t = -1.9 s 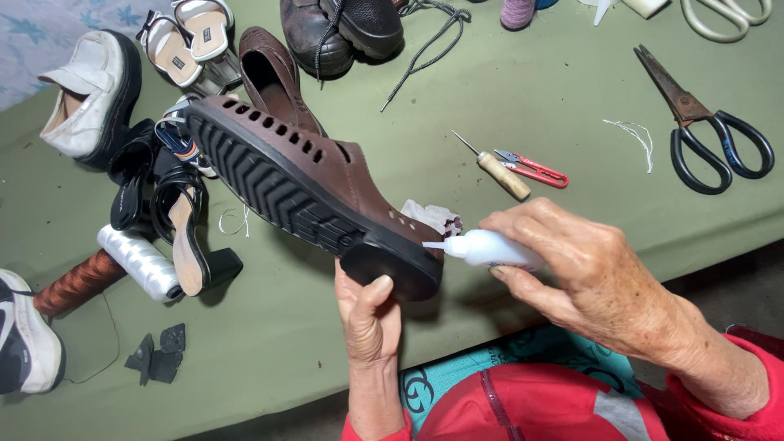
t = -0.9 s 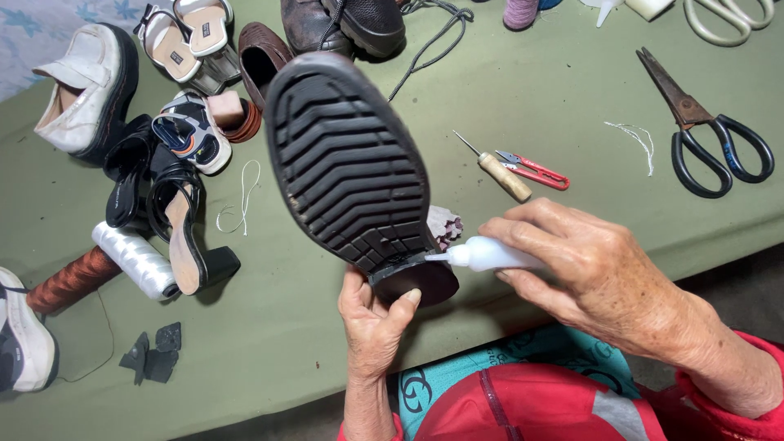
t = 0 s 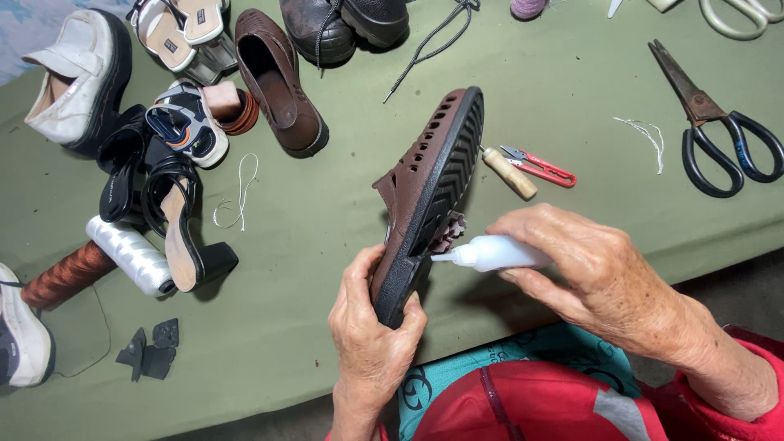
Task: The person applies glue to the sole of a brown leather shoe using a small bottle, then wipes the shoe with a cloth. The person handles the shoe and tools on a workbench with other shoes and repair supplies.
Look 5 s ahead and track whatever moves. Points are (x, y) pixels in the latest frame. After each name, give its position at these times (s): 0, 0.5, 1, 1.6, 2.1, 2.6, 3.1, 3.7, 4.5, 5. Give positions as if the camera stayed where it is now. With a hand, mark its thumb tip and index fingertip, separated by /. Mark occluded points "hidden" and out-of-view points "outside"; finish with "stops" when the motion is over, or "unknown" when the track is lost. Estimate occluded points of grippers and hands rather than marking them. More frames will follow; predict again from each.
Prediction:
brown perforated leather shoe: (426, 202) (432, 204) (439, 207) (440, 211) (418, 220) (421, 223) (419, 222) (428, 221) (405, 192) (405, 195)
small white glue bottle: (496, 254) (493, 255) (499, 255) (498, 251) (521, 231) (510, 234) (485, 243) (486, 239) (507, 234) (496, 236)
left hand: (408, 300)/(379, 250) (403, 295)/(401, 256) (411, 298)/(403, 260) (412, 300)/(406, 263) (393, 292)/(374, 252) (393, 298)/(377, 247) (396, 281)/(374, 242) (410, 271)/(379, 238) (377, 249)/(375, 219) (386, 255)/(379, 222)
right hand: (506, 270)/(496, 235) (504, 261)/(489, 236) (512, 260)/(497, 236) (510, 259)/(494, 233) (531, 248)/(517, 213) (518, 254)/(507, 218) (492, 259)/(482, 229) (492, 254)/(479, 223) (532, 240)/(510, 213) (521, 244)/(500, 212)

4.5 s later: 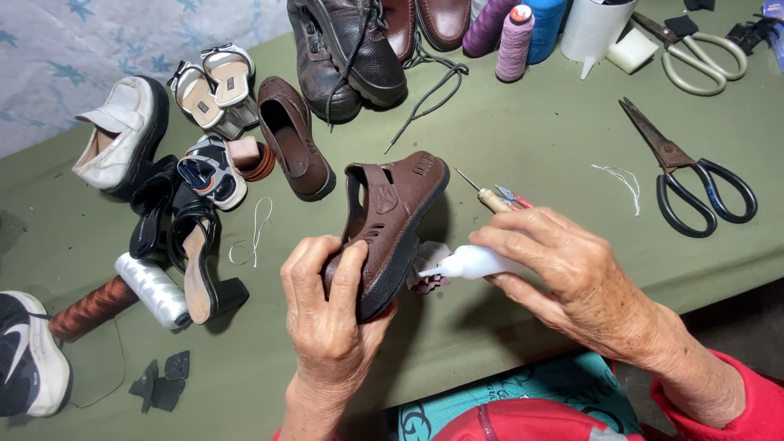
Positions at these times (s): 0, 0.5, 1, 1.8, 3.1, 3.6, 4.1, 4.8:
small white glue bottle: (474, 262) (465, 264) (462, 269) (469, 286) (476, 278) (474, 276) (480, 265) (478, 263)
right hand: (496, 268)/(475, 244) (487, 271)/(467, 243) (479, 278)/(464, 248) (471, 305)/(455, 269) (478, 297)/(466, 260) (479, 294)/(463, 257) (483, 284)/(470, 251) (481, 281)/(471, 250)

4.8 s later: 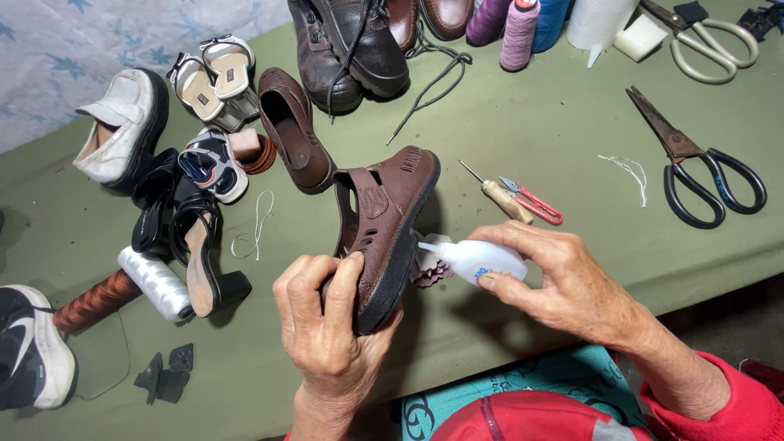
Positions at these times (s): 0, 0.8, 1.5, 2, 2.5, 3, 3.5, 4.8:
brown perforated leather shoe: (385, 229) (360, 240) (346, 218) (350, 214) (353, 218) (379, 253) (398, 271) (401, 261)
small white glue bottle: (480, 261) (543, 131) (523, 78) stops
small pale grey cloth: (430, 261) (430, 261) (430, 261) (430, 261) (405, 271) (438, 209) (420, 218) (437, 249)
left hand: (373, 280)/(358, 261) (304, 294)/(285, 283) (293, 277)/(300, 264) (303, 269)/(307, 259) (333, 272)/(338, 272) (335, 308)/(361, 294) (351, 320)/(394, 309) (355, 315)/(401, 301)
right hand: (483, 279)/(472, 248) (539, 152)/(546, 126) (514, 92)/(534, 75) (496, 149)/(509, 102) (409, 309)/(393, 275) (462, 214)/(438, 191) (451, 226)/(419, 216) (473, 251)/(439, 240)

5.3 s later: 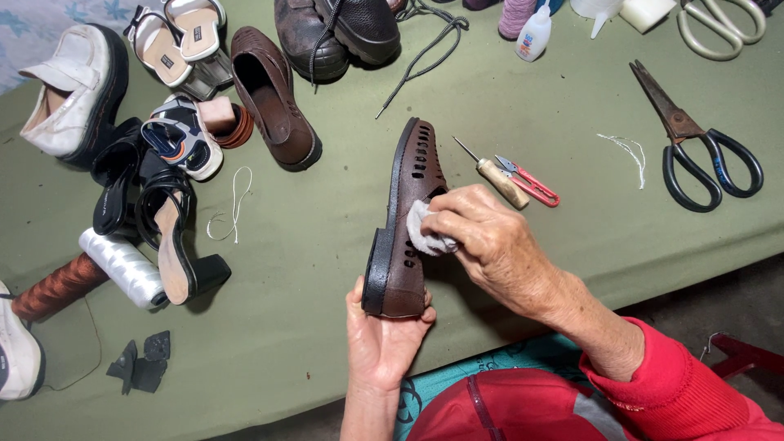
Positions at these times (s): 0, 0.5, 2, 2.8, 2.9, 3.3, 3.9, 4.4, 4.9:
brown perforated leather shoe: (401, 220) (405, 216) (384, 195) (393, 221) (394, 223) (412, 229) (401, 228) (373, 196) (386, 212)
small pale grey cloth: (429, 229) (417, 240) (491, 240) (515, 186) (511, 180) (515, 157) (467, 209) (569, 147) (514, 137)
left hand: (364, 277)/(400, 265) (365, 277)/(394, 267) (343, 289)/(375, 285) (338, 305)/(377, 309) (338, 308)/(377, 312) (346, 311)/(376, 287) (346, 308)/(366, 274) (367, 293)/(330, 267) (375, 327)/(343, 278)
right hand: (446, 223)/(427, 228) (436, 251)/(413, 232) (501, 240)/(473, 213) (517, 172)/(511, 160) (511, 182)/(509, 162) (492, 165)/(507, 132) (508, 237)/(456, 205) (558, 155)/(558, 132) (501, 138)/(496, 107)

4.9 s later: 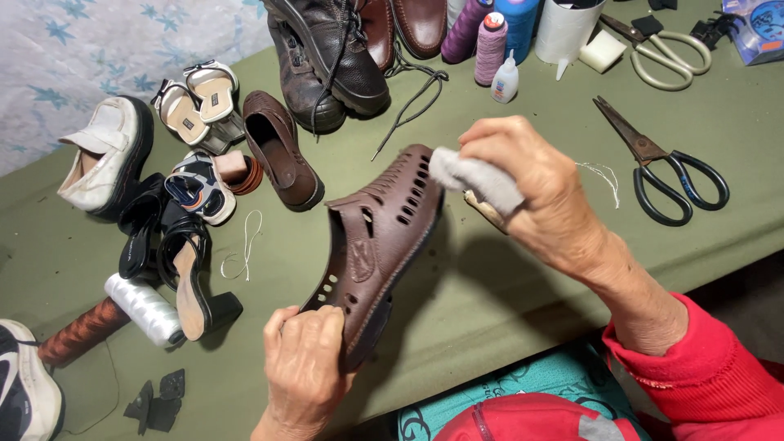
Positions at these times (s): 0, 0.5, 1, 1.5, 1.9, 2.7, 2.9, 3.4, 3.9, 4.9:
brown perforated leather shoe: (374, 251) (377, 262) (386, 278) (395, 295) (390, 281) (383, 231) (383, 231) (340, 248) (340, 252) (321, 247)
small pale grey cloth: (475, 181) (430, 245) (404, 281) (413, 272) (417, 272) (378, 320) (379, 322) (442, 222) (405, 212) (423, 240)
left hand: (367, 357)/(338, 313) (348, 322)/(351, 313) (370, 330)/(372, 316) (362, 326)/(369, 296) (370, 350)/(338, 304) (378, 309)/(376, 297) (376, 298)/(373, 306) (364, 303)/(365, 306) (373, 317)/(373, 327) (338, 289)/(354, 288)
right hand: (465, 183)/(457, 158) (424, 233)/(436, 230) (420, 278)/(402, 263) (431, 276)/(434, 264) (432, 274)/(433, 267) (387, 278)/(379, 283) (384, 276)/(375, 280) (437, 212)/(426, 195) (406, 229)/(397, 186) (425, 254)/(410, 227)

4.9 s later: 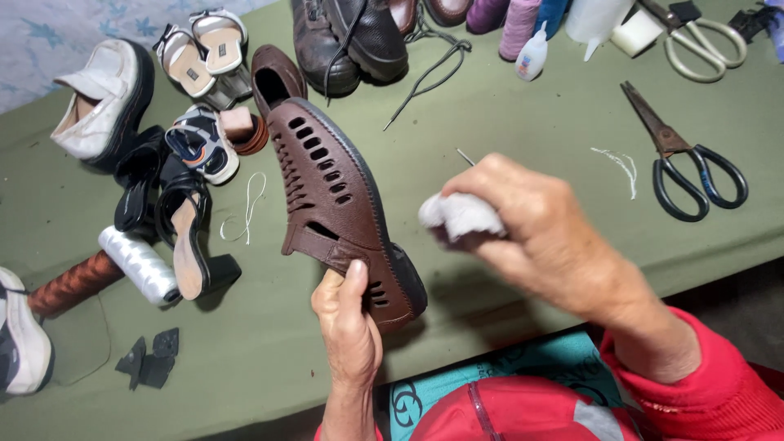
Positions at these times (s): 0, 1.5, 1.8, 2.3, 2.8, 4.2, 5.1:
brown perforated leather shoe: (343, 218) (317, 219) (326, 220) (327, 219) (334, 233) (338, 217) (417, 221)
small pale grey cloth: (459, 218) (489, 218) (485, 226) (447, 259) (492, 237) (514, 225) (501, 226)
left hand: (358, 263)/(373, 264) (376, 254)/(361, 237) (374, 248)/(328, 206) (379, 244)/(335, 204) (341, 234)/(304, 199) (334, 233)/(319, 205) (432, 293)/(403, 320)
right hand: (460, 233)/(447, 203) (483, 231)/(475, 206) (489, 236)/(472, 209) (464, 271)/(433, 239) (499, 244)/(481, 223) (514, 227)/(506, 204) (524, 248)/(494, 203)

